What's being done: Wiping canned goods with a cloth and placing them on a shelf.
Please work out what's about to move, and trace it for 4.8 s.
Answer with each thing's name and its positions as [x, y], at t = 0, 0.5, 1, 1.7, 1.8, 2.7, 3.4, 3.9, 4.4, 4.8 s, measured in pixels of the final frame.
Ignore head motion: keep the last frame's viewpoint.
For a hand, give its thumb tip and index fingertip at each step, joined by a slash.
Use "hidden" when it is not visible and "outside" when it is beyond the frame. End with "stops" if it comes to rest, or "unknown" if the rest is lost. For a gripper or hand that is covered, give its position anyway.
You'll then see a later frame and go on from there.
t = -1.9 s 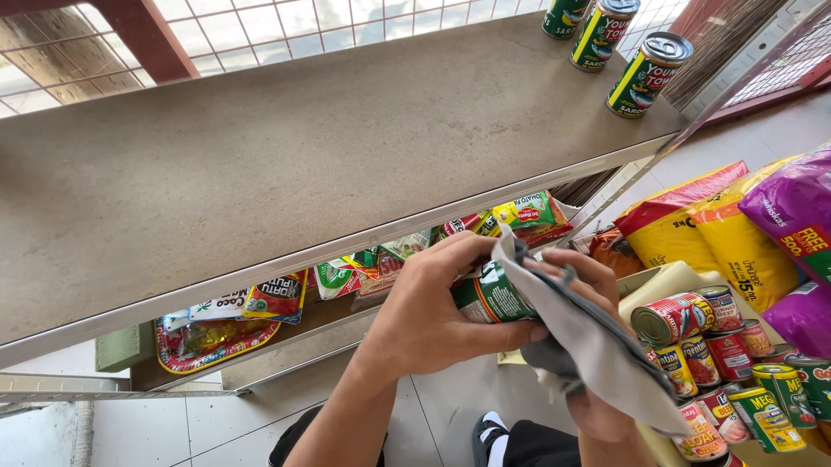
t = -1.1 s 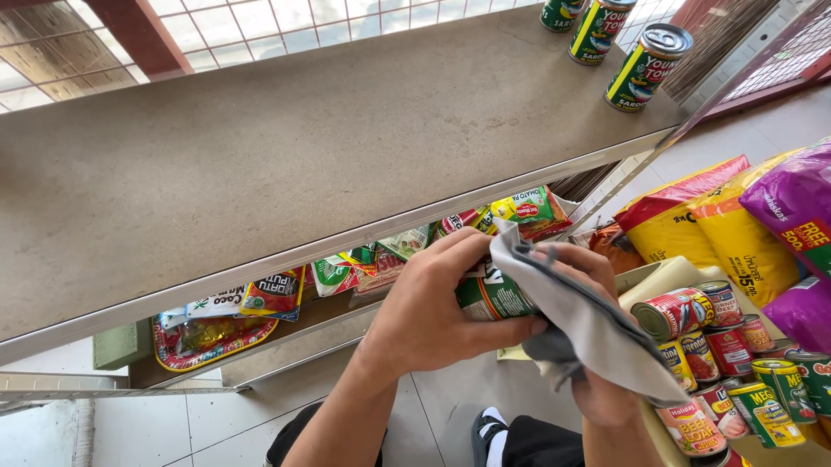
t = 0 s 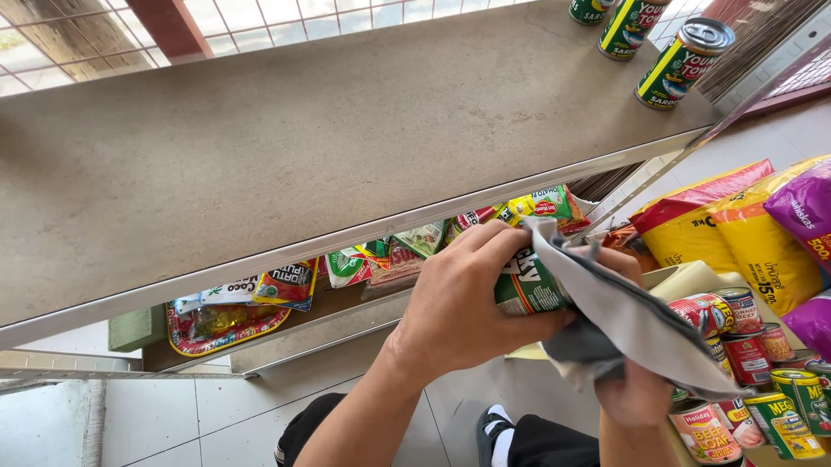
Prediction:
green Lucky 7 sardine can: [522, 283] [523, 280] [525, 281] [520, 279] [516, 277] [506, 282] [511, 287] [512, 278] [526, 223] [509, 208]
gray and white cloth: [623, 318] [649, 330] [651, 321] [646, 330] [651, 332] [653, 337] [643, 344] [657, 332] [613, 275] [588, 315]
left hand: [563, 321]/[537, 244] [568, 320]/[543, 241] [579, 320]/[547, 241] [567, 316]/[543, 234] [571, 314]/[539, 229] [563, 331]/[549, 252] [567, 334]/[555, 249] [568, 327]/[550, 238] [504, 224]/[497, 181] [454, 197]/[502, 191]
right hand: [626, 324]/[587, 263] [653, 343]/[601, 270] [656, 332]/[606, 263] [633, 345]/[590, 275] [650, 342]/[601, 274] [654, 351]/[593, 285] [592, 362]/[584, 297] [632, 347]/[599, 284] [636, 309]/[635, 255] [567, 331]/[601, 254]

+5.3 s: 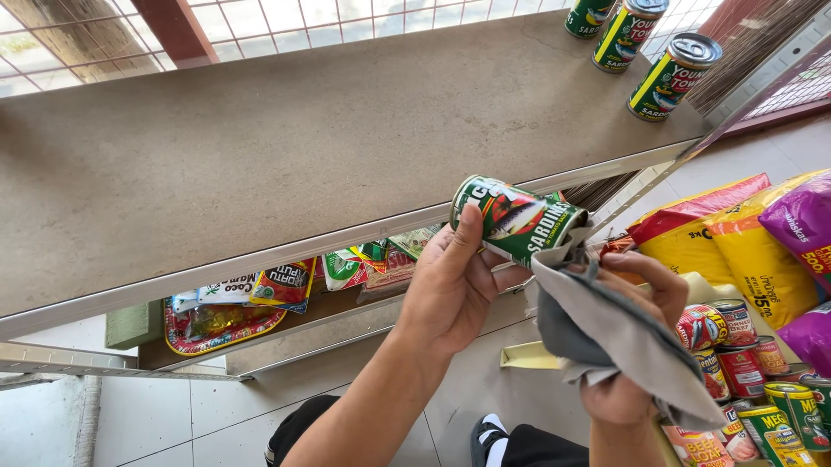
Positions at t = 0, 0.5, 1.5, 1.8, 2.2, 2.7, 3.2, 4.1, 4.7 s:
green Lucky 7 sardine can: [517, 222] [520, 228] [522, 236] [517, 231] [520, 232] [517, 234] [519, 238] [576, 286] [507, 227]
gray and white cloth: [610, 333] [616, 342] [602, 310] [573, 325] [582, 342] [594, 324] [618, 320] [612, 301] [548, 289]
left hand: [464, 205]/[513, 208] [463, 204]/[517, 210] [478, 215]/[524, 224] [466, 208]/[512, 218] [463, 208]/[514, 217] [465, 209]/[515, 218] [469, 210]/[517, 218] [589, 332]/[565, 242] [484, 188]/[503, 195]
right hand: [577, 332]/[590, 276] [573, 339]/[590, 285] [576, 293]/[598, 256] [553, 298]/[574, 266] [547, 308]/[563, 278] [568, 304]/[580, 265] [586, 307]/[605, 265] [641, 257]/[589, 235] [580, 244]/[552, 244]

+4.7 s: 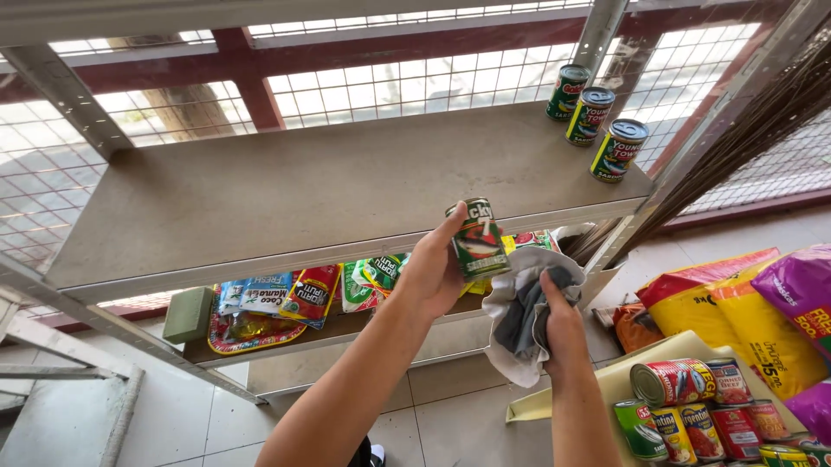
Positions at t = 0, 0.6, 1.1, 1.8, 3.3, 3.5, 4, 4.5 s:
green Lucky 7 sardine can: [478, 240] [481, 250] [496, 269] [481, 244] [443, 268] [424, 269] [427, 282] [440, 280]
gray and white cloth: [526, 311] [516, 308] [527, 312] [472, 320] [446, 345] [442, 353] [441, 365] [436, 369]
left hand: [460, 207]/[479, 219] [474, 228]/[478, 214] [463, 235]/[495, 242] [445, 209]/[499, 239] [410, 233]/[460, 258] [382, 232]/[436, 252] [380, 243]/[432, 261] [396, 242]/[442, 272]
right hand: [552, 274]/[532, 275] [551, 312]/[523, 267] [522, 357]/[563, 280] [446, 368]/[483, 305] [429, 369]/[439, 327] [430, 368]/[437, 333] [426, 375]/[433, 347] [424, 378]/[431, 352]

